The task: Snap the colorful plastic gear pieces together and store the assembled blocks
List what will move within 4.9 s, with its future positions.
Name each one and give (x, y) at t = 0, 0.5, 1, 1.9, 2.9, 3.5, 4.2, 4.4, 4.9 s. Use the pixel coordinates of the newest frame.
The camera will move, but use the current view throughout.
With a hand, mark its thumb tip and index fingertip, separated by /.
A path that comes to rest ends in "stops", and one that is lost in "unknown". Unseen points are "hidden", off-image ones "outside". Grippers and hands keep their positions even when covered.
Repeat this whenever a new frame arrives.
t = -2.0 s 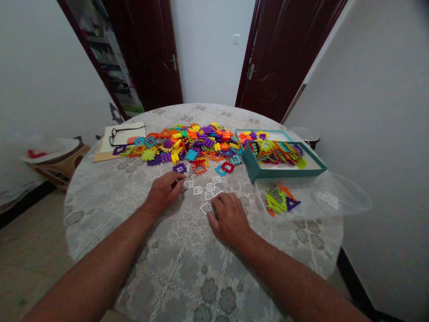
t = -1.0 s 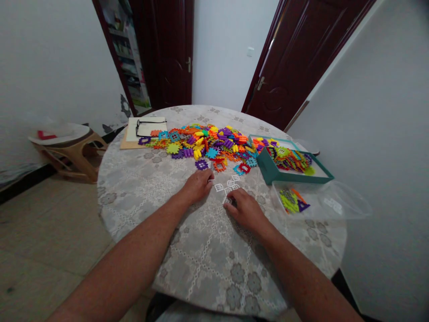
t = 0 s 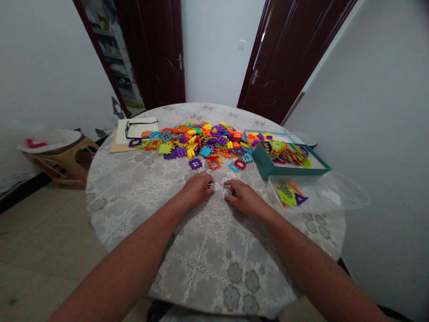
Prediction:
small white window tiles: (227, 191) (227, 190) (222, 189) (232, 186) (240, 190) (232, 185) (228, 181) (228, 181) (230, 176)
right hand: (227, 196)/(223, 185) (227, 197)/(229, 190) (222, 192)/(222, 192) (235, 189)/(235, 186) (240, 193)/(243, 188) (234, 188)/(230, 184) (227, 186)/(225, 174) (225, 184)/(226, 179) (229, 180)/(228, 170)

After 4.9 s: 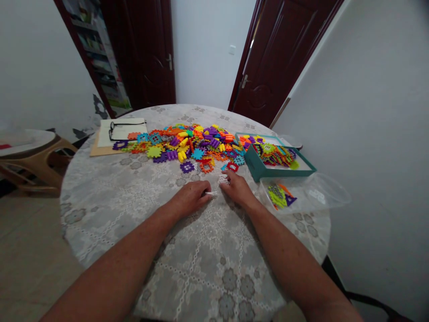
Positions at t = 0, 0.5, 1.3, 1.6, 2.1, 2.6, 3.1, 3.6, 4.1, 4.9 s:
small white window tiles: (211, 193) (212, 193) (210, 193) (210, 193) (210, 190) (209, 188) (234, 180) (262, 171) (343, 177) (319, 195)
small white window tiles: (224, 180) (226, 178) (227, 180) (230, 181) (220, 182) (210, 188) (235, 180) (264, 171) (345, 177) (318, 196)
red square frame piece: (233, 167) (233, 167) (233, 167) (233, 167) (233, 167) (233, 167) (233, 167) (233, 167) (233, 167) (224, 171)
left hand: (211, 197)/(209, 197) (211, 197)/(209, 197) (212, 195)/(208, 196) (211, 195)/(209, 196) (210, 194)/(208, 195) (206, 191)/(208, 188) (200, 187)/(205, 179) (206, 186)/(206, 183) (202, 180)/(200, 179) (194, 181)/(197, 172)
right hand: (223, 184)/(221, 173) (224, 183)/(223, 173) (225, 183)/(228, 177) (228, 184)/(231, 179) (219, 187)/(218, 184) (211, 197)/(205, 186) (202, 193)/(198, 184) (264, 172)/(259, 167) (346, 179)/(343, 170) (223, 168)/(228, 158)

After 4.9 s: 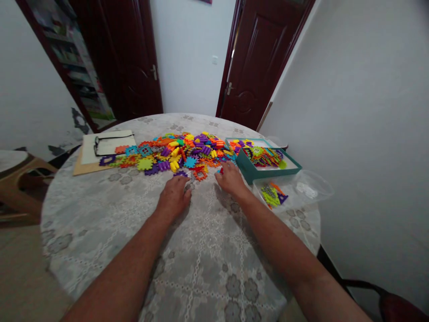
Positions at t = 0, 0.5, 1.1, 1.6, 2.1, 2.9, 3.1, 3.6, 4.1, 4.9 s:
red square frame piece: (217, 176) (212, 179) (196, 181) (162, 173) (165, 175) (186, 177) (184, 177) (192, 187) (191, 191) (191, 191)
light blue square frame piece: (216, 179) (214, 181) hidden hidden hidden hidden hidden (191, 185) (191, 187) (191, 190)
purple square frame piece: (180, 175) (180, 175) (180, 175) (180, 175) (180, 175) (193, 189) (197, 185) (192, 187) (190, 188) (190, 192)
orange square frame piece: (200, 174) (200, 174) hidden hidden hidden hidden hidden hidden (200, 177) (192, 187)
left hand: (189, 190)/(191, 180) (191, 193)/(194, 184) (196, 188)/(199, 182) (171, 172)/(168, 167) (173, 174)/(170, 169) (183, 178)/(181, 174) (183, 178)/(181, 173) (192, 189)/(193, 185) (187, 192)/(192, 188) (191, 195)/(192, 183)
right hand: (217, 174)/(220, 164) (209, 183)/(209, 174) (196, 191)/(195, 176) (199, 188)/(194, 178) (191, 196)/(188, 189) (192, 195)/(191, 189) (197, 191)/(193, 186) (202, 190)/(189, 174) (205, 184)/(196, 171) (197, 187)/(195, 190)

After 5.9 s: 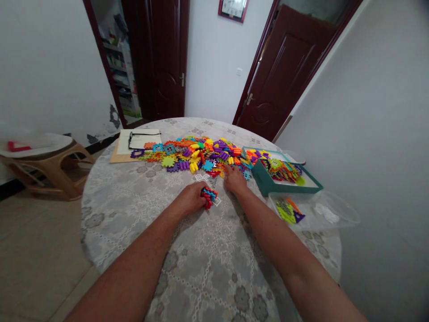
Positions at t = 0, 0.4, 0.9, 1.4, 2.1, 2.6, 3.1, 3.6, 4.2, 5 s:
red square frame piece: (208, 197) (210, 197) (210, 195) (213, 194) (216, 192) (251, 178) (301, 160) (302, 165) hidden hidden
light blue square frame piece: (210, 193) (210, 195) (211, 192) (212, 192) (215, 190) (252, 176) hidden hidden hidden hidden
purple square frame piece: (207, 195) (208, 195) (209, 194) (212, 194) (216, 193) (252, 179) hidden hidden hidden hidden
orange square frame piece: (210, 194) (211, 195) (212, 192) (214, 192) (216, 189) (253, 175) hidden hidden hidden hidden
left hand: (202, 201)/(210, 197) (206, 200)/(209, 199) (206, 198)/(210, 194) (208, 199)/(215, 191) (212, 195)/(218, 187) (219, 196)/(220, 186) (216, 199)/(218, 196) (215, 200)/(218, 197) (216, 203)/(220, 200) (163, 156)/(154, 146)
right hand: (228, 175)/(226, 166) (228, 179)/(227, 177) (222, 187)/(218, 186) (214, 197)/(209, 188) (215, 198)/(212, 188) (252, 180)/(251, 175) (302, 162)/(306, 159) (299, 167)/(298, 166) (239, 194)/(233, 190) (216, 215)/(209, 210)

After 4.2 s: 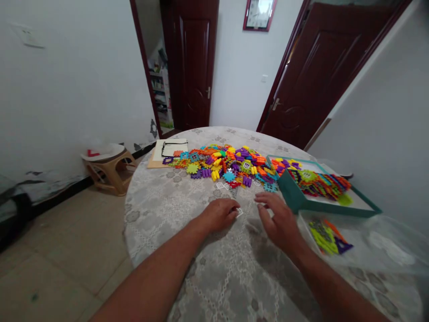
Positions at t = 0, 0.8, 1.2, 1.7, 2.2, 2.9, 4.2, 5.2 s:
dark purple square frame piece: (168, 161) (168, 161) (168, 161) (168, 161) (168, 161) (190, 171) hidden (238, 194)
left hand: (236, 213)/(241, 210) (189, 163)/(182, 153) (196, 157)/(190, 151) (211, 167)/(205, 162) (225, 192)/(222, 181) (196, 176)/(192, 170) (239, 199)/(236, 188) (234, 196)/(235, 193)
right hand: (261, 206)/(255, 202) (237, 226)/(229, 219) (237, 229)/(228, 218) (238, 222)/(231, 210) (238, 221)/(234, 210) (236, 223)/(233, 210) (250, 212)/(244, 202) (257, 206)/(253, 198)

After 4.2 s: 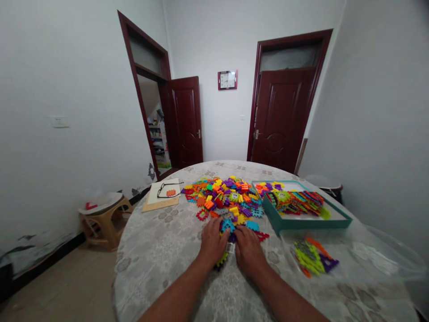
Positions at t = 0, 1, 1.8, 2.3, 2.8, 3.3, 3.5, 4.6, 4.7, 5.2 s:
dark purple square frame piece: hidden (217, 224) (211, 219) (204, 217) stops
light blue square gear: hidden (226, 233) (226, 233) (226, 233) (226, 233) (226, 233) (226, 233) (226, 233) (227, 232) (243, 222)
left hand: (226, 230)/(223, 219) (221, 227)/(222, 224) (214, 221)/(215, 215) (209, 215)/(210, 215) stops
right hand: (239, 243)/(232, 232) (241, 234)/(237, 226) (245, 232)/(243, 223) (246, 229)/(242, 230) (248, 226)/(247, 238) (245, 228)/(243, 236) (243, 229)/(243, 239) (236, 237)/(233, 224) (237, 235)/(234, 223) (254, 219)/(253, 214)

